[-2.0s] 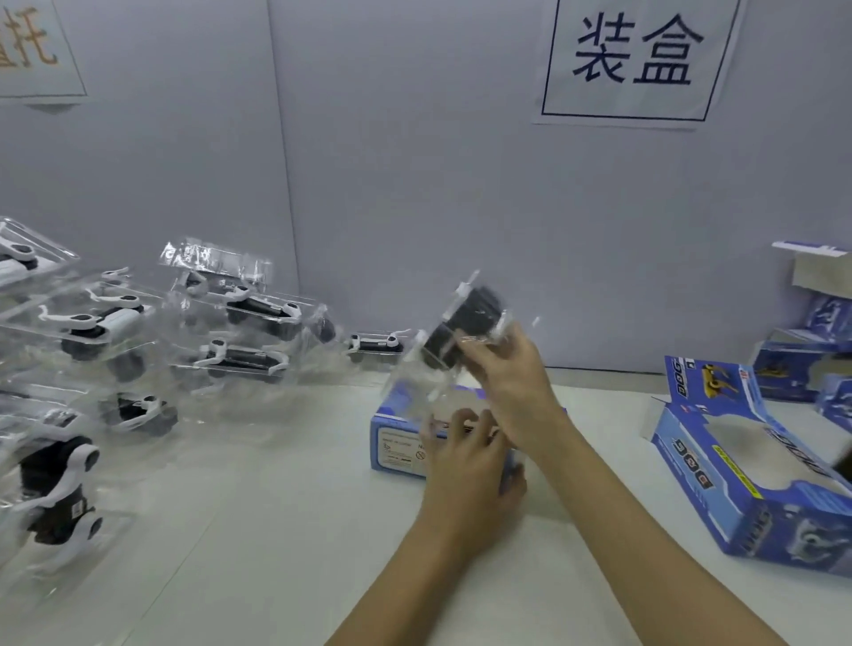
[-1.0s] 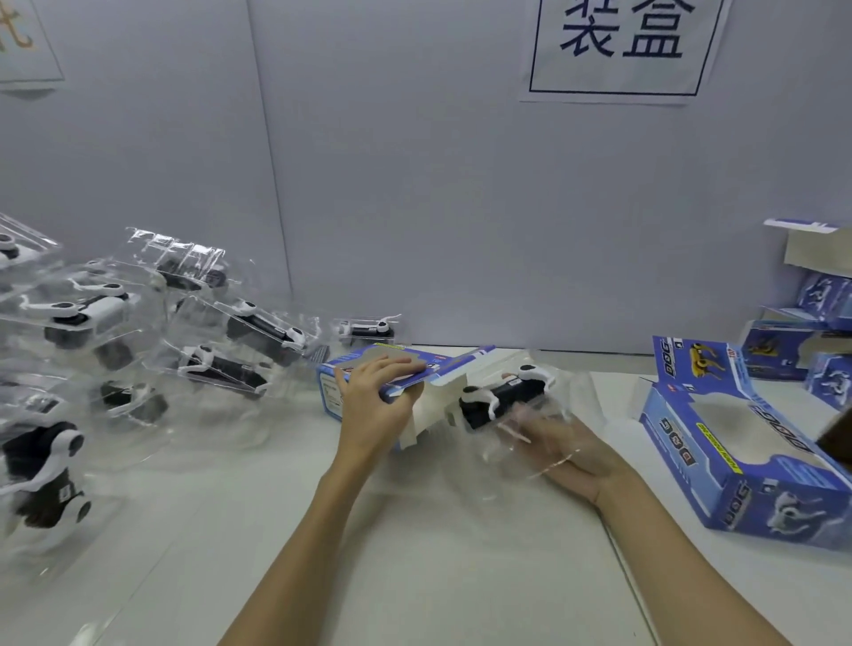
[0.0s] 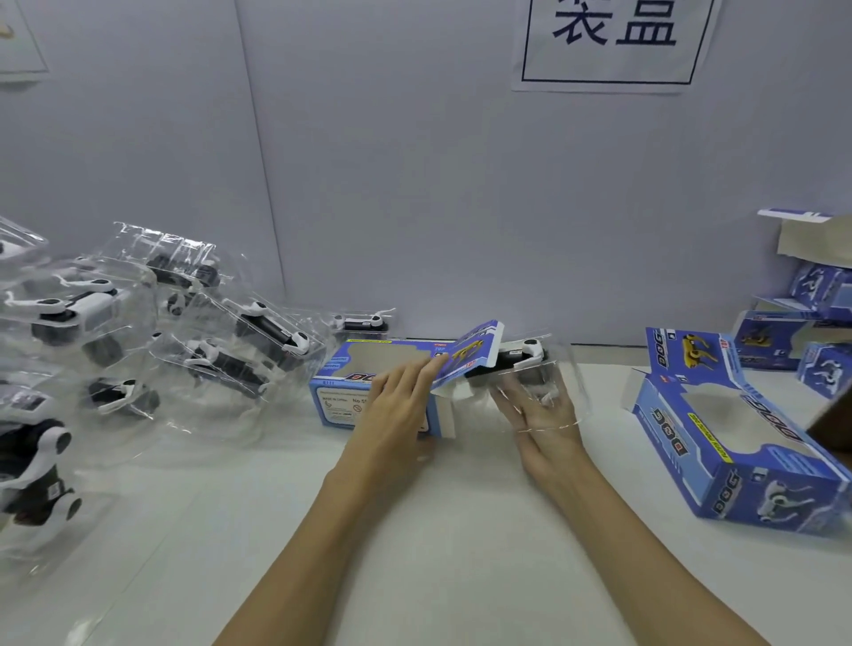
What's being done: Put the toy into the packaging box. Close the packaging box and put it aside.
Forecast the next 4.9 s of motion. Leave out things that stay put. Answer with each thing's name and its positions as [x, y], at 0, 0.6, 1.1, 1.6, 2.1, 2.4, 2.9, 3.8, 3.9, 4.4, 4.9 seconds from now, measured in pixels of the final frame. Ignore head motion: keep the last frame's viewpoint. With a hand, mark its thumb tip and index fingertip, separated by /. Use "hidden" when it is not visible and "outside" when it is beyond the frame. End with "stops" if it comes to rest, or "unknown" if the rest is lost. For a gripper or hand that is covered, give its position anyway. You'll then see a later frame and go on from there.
blue DOG packaging box: [386, 386] [407, 395] [401, 393] [453, 406] [457, 421] [458, 423] [456, 414] [412, 392] stops
robot dog toy in clear tray: [513, 362] [499, 390] [483, 383] [453, 346] [451, 351] [452, 354] hidden hidden hidden hidden hidden
left hand: [431, 446]/[442, 357] [462, 425]/[452, 356] [457, 425]/[448, 357] [446, 358]/[394, 314] [422, 337]/[425, 360] [420, 340]/[393, 302] [436, 355]/[415, 325] [470, 434]/[438, 328] [471, 432]/[439, 328] [466, 435]/[443, 332] [471, 436]/[447, 332]
right hand: [501, 380]/[519, 351] [488, 398]/[485, 363] [524, 387]/[504, 366] [530, 339]/[535, 303] [520, 338]/[481, 335] [515, 333]/[515, 296] [485, 353]/[491, 335] [485, 365]/[490, 318] [484, 365]/[489, 318] [481, 371]/[483, 322] [485, 373]/[480, 332]

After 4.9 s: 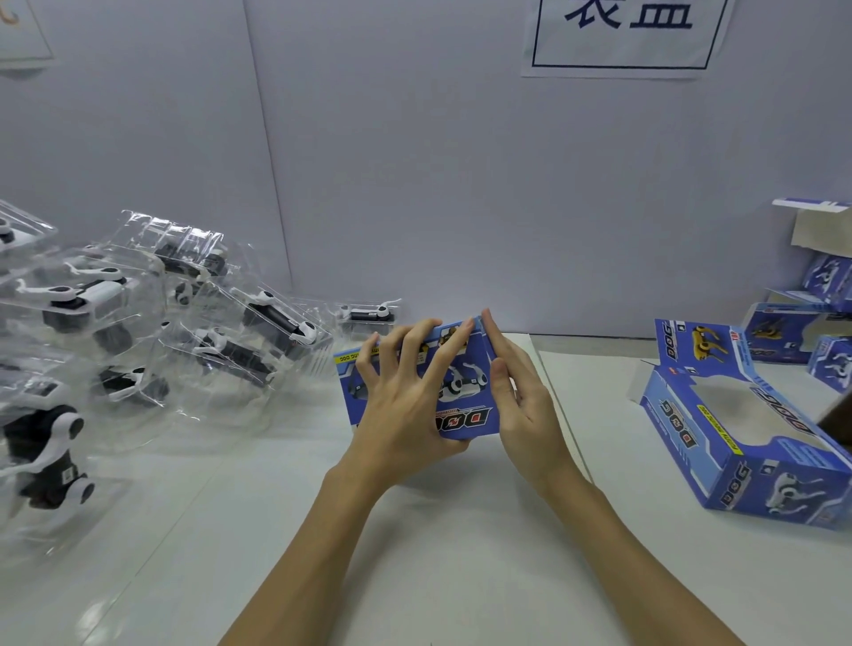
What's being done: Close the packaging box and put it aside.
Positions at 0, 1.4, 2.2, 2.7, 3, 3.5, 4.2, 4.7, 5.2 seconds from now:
blue DOG packaging box: [418, 384] [410, 374] [463, 387] [466, 355] [455, 357] [450, 378] outside hidden hidden
robot dog toy in clear tray: hidden hidden hidden [467, 352] [458, 353] [453, 374] hidden hidden hidden
blue DOG packaging box: [745, 436] [745, 436] [745, 436] [745, 436] [745, 436] [745, 436] [748, 438] [643, 361] [480, 398]
left hand: [479, 426]/[456, 322] [485, 402]/[469, 331] [436, 368]/[416, 357] [420, 343]/[423, 336] [411, 352]/[411, 332] [401, 353]/[403, 342] [391, 342]/[430, 363] [425, 354]/[443, 375] [466, 373]/[416, 311]
right hand: [493, 363]/[488, 322] [485, 361]/[484, 312] [554, 336]/[522, 343] [520, 344]/[513, 344] [517, 351]/[499, 346] [506, 369]/[517, 350] [680, 335]/[738, 323] [599, 355]/[634, 288] [526, 342]/[550, 299]

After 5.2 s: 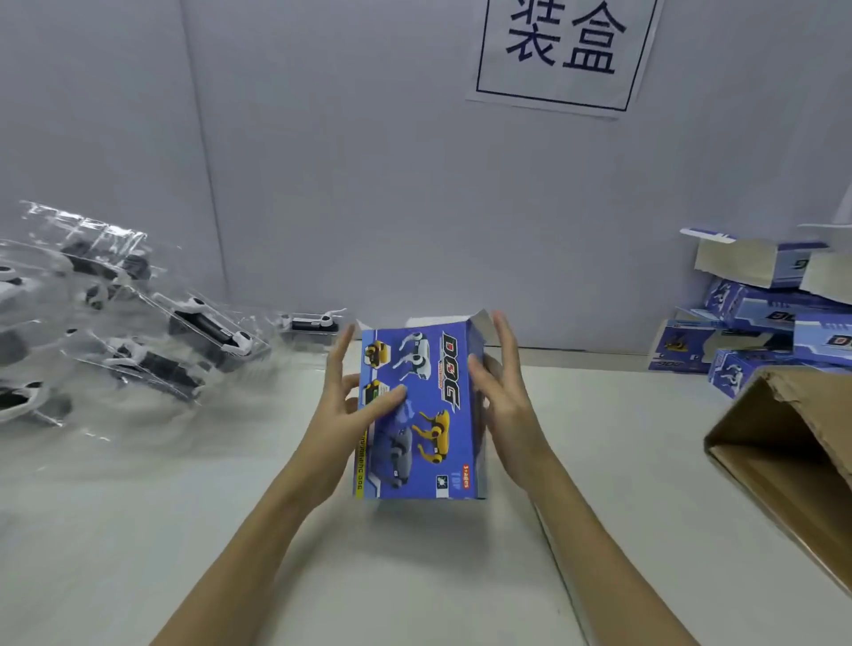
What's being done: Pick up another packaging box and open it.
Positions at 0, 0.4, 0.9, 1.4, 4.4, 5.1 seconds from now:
blue DOG packaging box: [421, 410] [413, 438] [410, 443] [413, 435] [394, 462] [294, 365]
robot dog toy in clear tray: [209, 332] [209, 332] [209, 332] [209, 332] [321, 266] [434, 327]
left hand: [407, 386]/[358, 323] [408, 397]/[382, 339] [383, 346]/[348, 305] [408, 372]/[373, 338] [370, 375]/[360, 368] [344, 349]/[330, 342]
right hand: [466, 355]/[489, 314] [441, 369]/[449, 348] [447, 356]/[471, 318] [471, 356]/[486, 332] [331, 309]/[345, 268] [466, 377]/[468, 333]

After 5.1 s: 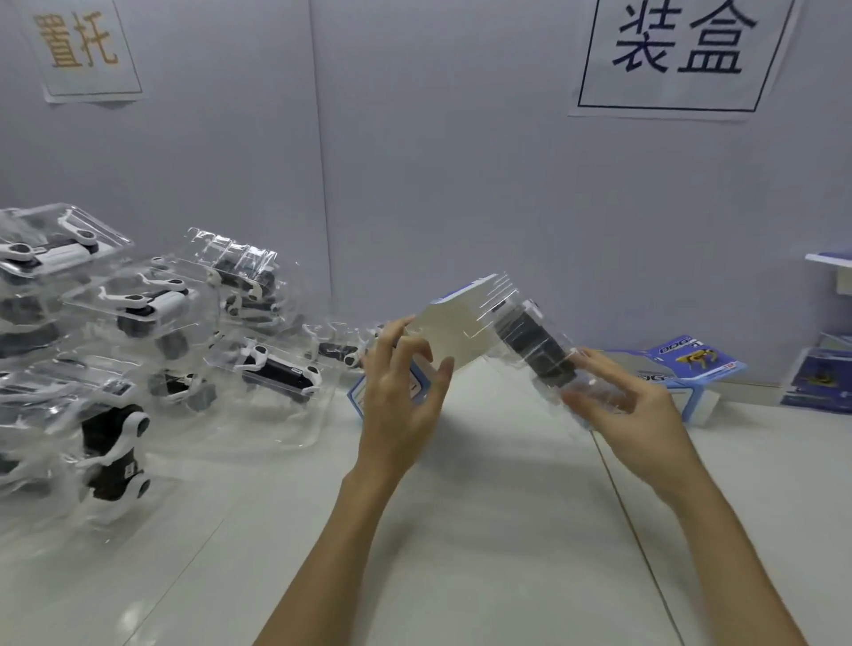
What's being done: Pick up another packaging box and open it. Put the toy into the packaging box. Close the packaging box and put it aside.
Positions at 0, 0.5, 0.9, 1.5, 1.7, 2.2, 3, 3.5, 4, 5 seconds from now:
blue DOG packaging box: [406, 373] [424, 382] [429, 382] [436, 387] [451, 388] [454, 389] [529, 452] [524, 457] [522, 451] [471, 408]
robot dog toy in clear tray: [532, 344] [541, 390] [550, 381] [565, 365] [567, 365] [569, 368] [531, 375] [536, 381] hidden hidden
left hand: [446, 361]/[433, 353] [460, 406]/[461, 331] [467, 415]/[465, 333] [467, 415]/[462, 329] [483, 426]/[479, 334] [485, 432]/[482, 336] [502, 375]/[467, 344] [509, 373]/[497, 365] [496, 364]/[495, 352] [526, 463]/[489, 342]
right hand: [567, 396]/[569, 351] [586, 430]/[574, 380] [576, 415]/[589, 359] [568, 376]/[616, 311] [566, 376]/[612, 316] [572, 380]/[616, 332] [554, 372]/[559, 330] [581, 364]/[607, 324] [560, 370]/[553, 364] [541, 377]/[546, 333]

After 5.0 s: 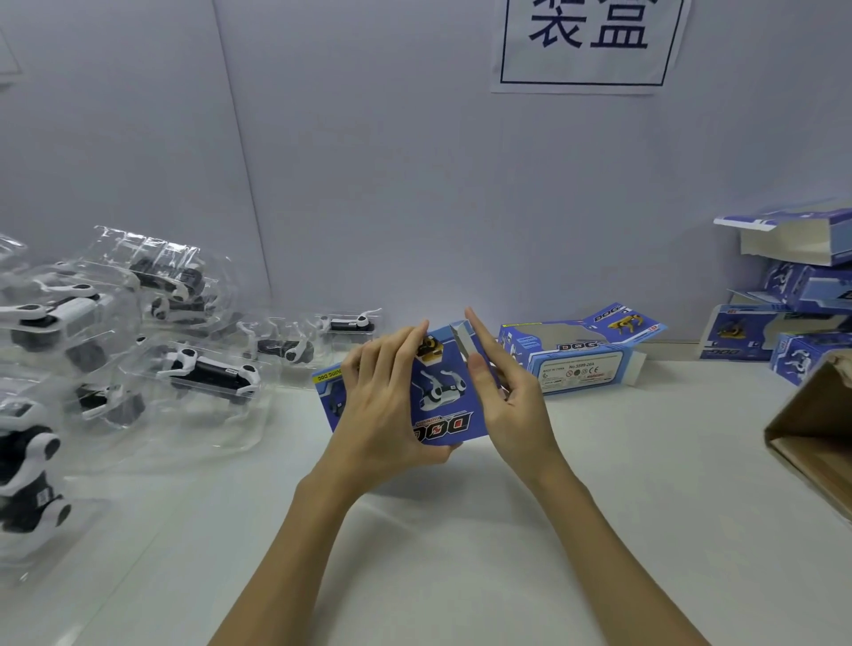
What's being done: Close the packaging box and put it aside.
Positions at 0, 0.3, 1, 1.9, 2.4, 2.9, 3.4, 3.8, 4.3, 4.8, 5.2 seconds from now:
blue DOG packaging box: [406, 390] [406, 390] [396, 385] [401, 387] [399, 379] [407, 384] [398, 391] [398, 387] [410, 385] [452, 407] [427, 385]
left hand: [465, 437]/[420, 324] [467, 436]/[421, 325] [464, 420]/[413, 318] [466, 424]/[458, 352] [467, 417]/[461, 356] [480, 408]/[475, 349] [490, 400]/[474, 355] [486, 398]/[477, 350] [478, 410]/[410, 315] [467, 452]/[445, 353] [405, 362]/[382, 369]
right hand: [470, 353]/[474, 309] [468, 360]/[472, 315] [466, 363]/[463, 324] [475, 366]/[466, 324] [479, 357]/[469, 320] [490, 354]/[469, 328] [483, 358]/[458, 333] [473, 355]/[448, 342] [466, 367]/[467, 328] [497, 355]/[488, 334] [489, 408]/[489, 347]

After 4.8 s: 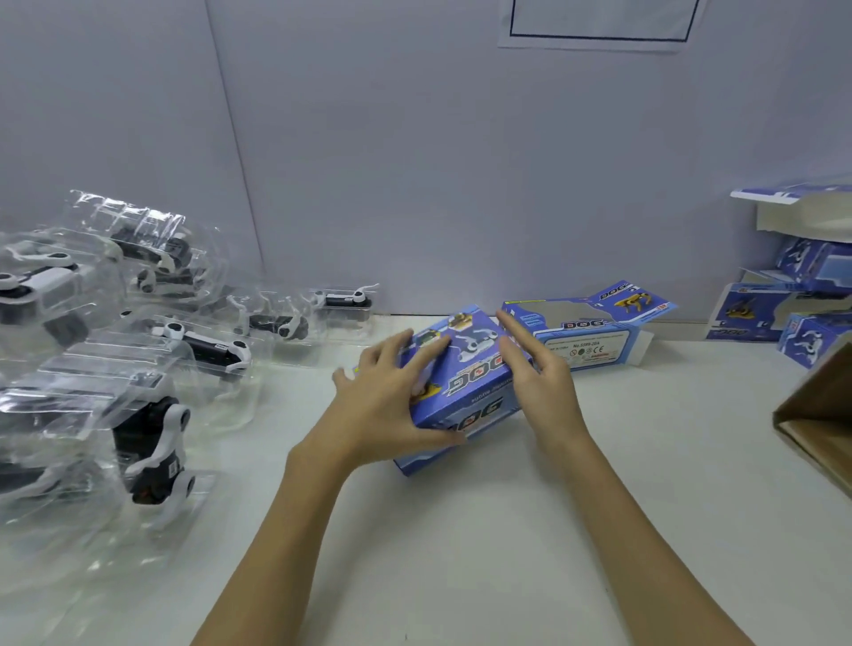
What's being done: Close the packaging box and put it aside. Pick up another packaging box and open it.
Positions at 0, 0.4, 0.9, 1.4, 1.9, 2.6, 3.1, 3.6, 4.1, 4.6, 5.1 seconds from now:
blue DOG packaging box: [453, 386] [427, 363] [458, 333] [434, 345] [462, 317] outside hidden hidden hidden hidden hidden
robot dog toy in clear tray: hidden hidden [464, 332] [431, 342] [460, 313] outside hidden hidden hidden hidden hidden
blue DOG packaging box: [572, 333] [572, 333] [572, 333] [572, 333] [572, 333] [572, 333] [572, 331] [439, 377] [464, 408] [461, 408] [438, 411]
left hand: [468, 433]/[446, 330] [404, 339]/[379, 346] [424, 338]/[413, 323] [373, 320]/[379, 310] [398, 327]/[383, 320] [366, 324]/[408, 343] [379, 328]/[421, 354] [379, 328]/[401, 346] [440, 365]/[422, 357] [439, 341]/[429, 323] [381, 310]/[387, 272]
right hand: [502, 332]/[492, 310] [491, 388]/[493, 324] [532, 317]/[522, 305] [491, 351]/[510, 305] [505, 339]/[495, 339] [800, 254]/[729, 262] [520, 364]/[557, 320] [479, 384]/[477, 381] [485, 372]/[504, 338] [480, 336]/[488, 324] [486, 334]/[483, 291]

